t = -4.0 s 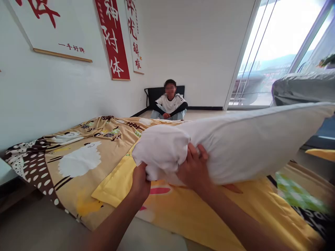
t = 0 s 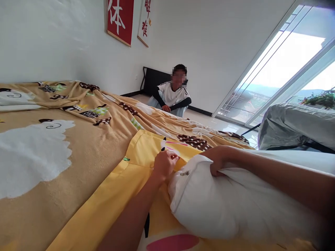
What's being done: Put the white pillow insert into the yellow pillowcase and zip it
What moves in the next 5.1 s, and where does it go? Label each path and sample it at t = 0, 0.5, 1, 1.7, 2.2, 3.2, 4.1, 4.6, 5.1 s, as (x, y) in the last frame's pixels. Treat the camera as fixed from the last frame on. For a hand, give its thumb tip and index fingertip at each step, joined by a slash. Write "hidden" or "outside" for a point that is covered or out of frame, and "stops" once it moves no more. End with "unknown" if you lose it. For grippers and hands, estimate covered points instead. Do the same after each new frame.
white pillow insert: (289, 205) (271, 193) (302, 208) (326, 249) outside outside outside outside outside
yellow rabbit pillowcase: (154, 206) (179, 220) (196, 237) outside outside outside outside outside outside
left hand: (178, 157)/(179, 159) (168, 160)/(167, 164) (169, 197)/(168, 190) (187, 246)/(175, 247) (187, 209)/(179, 226) (275, 217)/(267, 231) outside outside (181, 175)/(169, 181)

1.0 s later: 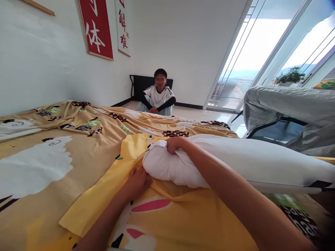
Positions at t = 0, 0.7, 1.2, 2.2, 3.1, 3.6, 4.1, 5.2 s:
white pillow insert: (236, 164) (239, 183) (251, 188) (247, 170) (257, 184) (266, 193) (271, 210) hidden
yellow rabbit pillowcase: (167, 199) (167, 221) (160, 216) (194, 207) (155, 209) (164, 207) (157, 208) (152, 200)
left hand: (150, 178)/(151, 174) (152, 198)/(146, 201) (154, 178)/(147, 188) (191, 165)/(182, 172) (178, 227)/(170, 219) (197, 188)/(190, 190) (153, 159)/(146, 165) (178, 144)/(177, 146)
right hand: (174, 153)/(167, 151) (158, 174)/(157, 175) (163, 195)/(156, 186) (187, 174)/(181, 174) (219, 191)/(196, 182) (203, 193)/(197, 195) (211, 230)/(196, 220) unknown

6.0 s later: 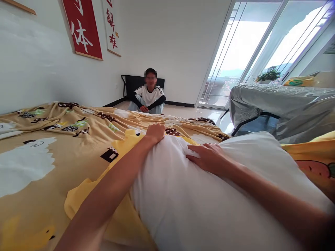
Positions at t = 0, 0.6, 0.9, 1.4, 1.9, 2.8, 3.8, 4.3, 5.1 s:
white pillow insert: (220, 192) (216, 193) (218, 187) (223, 175) (209, 177) (212, 178) (200, 182) (201, 176) (183, 174)
yellow rabbit pillowcase: (115, 192) (119, 185) (112, 183) (120, 181) (123, 187) (125, 192) (118, 190) (123, 183) (107, 193)
left hand: (164, 134)/(163, 133) (156, 155)/(159, 151) (151, 209)/(147, 206) (188, 181)/(179, 186) (129, 234)/(129, 227) (158, 237)/(158, 244) (97, 174)/(98, 170) (82, 165)/(82, 159) (76, 183)/(87, 178)
right hand: (186, 156)/(186, 151) (187, 148)/(186, 147) unknown

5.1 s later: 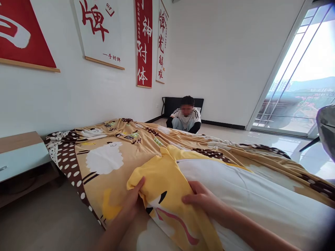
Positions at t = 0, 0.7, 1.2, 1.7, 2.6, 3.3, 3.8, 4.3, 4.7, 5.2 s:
white pillow insert: (251, 202) (251, 202) (255, 202) (257, 201) (277, 210) (275, 216) (262, 196) (264, 193) (265, 190) (280, 209)
yellow rabbit pillowcase: (167, 195) (170, 186) (169, 183) (168, 179) (175, 184) (169, 183) (169, 183) (177, 180) (175, 183) (171, 188)
left hand: (144, 179)/(148, 178) (142, 158)/(145, 159) unknown
right hand: (183, 197)/(176, 189) (203, 221)/(190, 204) unknown

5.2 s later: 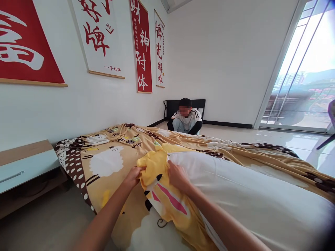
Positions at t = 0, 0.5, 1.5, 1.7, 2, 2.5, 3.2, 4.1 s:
white pillow insert: (243, 199) (232, 189) (232, 189) (232, 189) (232, 189) (232, 189) (230, 191) hidden
yellow rabbit pillowcase: (165, 188) (168, 185) (173, 187) (168, 186) (165, 183) (167, 186) (163, 186) (163, 180)
left hand: (148, 167)/(147, 166) (135, 168)/(137, 168) (139, 156)/(140, 155) (136, 161)/(139, 161) (160, 191)/(162, 193) (163, 205)/(157, 220) (176, 210)/(179, 210) (177, 195)/(183, 188)
right hand: (172, 168)/(170, 167) (179, 164)/(181, 169) (197, 196)/(201, 200) (194, 205)/(194, 206) (182, 196)/(180, 192) (194, 188)/(194, 186) (205, 218)/(187, 198) unknown

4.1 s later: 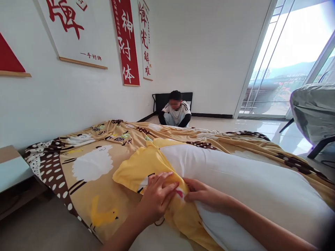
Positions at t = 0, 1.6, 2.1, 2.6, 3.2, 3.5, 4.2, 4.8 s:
white pillow insert: hidden (226, 187) (273, 206) outside (307, 205) (313, 221) (300, 227) (295, 225)
yellow rabbit pillowcase: (157, 178) (160, 174) (135, 165) (154, 158) (167, 154) (170, 156) (176, 171) (181, 163)
left hand: (172, 192)/(178, 184) (176, 211)/(176, 191) (168, 171)/(176, 148) (213, 144)/(217, 143) (237, 165)/(238, 159) (243, 168)/(242, 164) (111, 141)/(105, 136) (110, 119)/(113, 119)

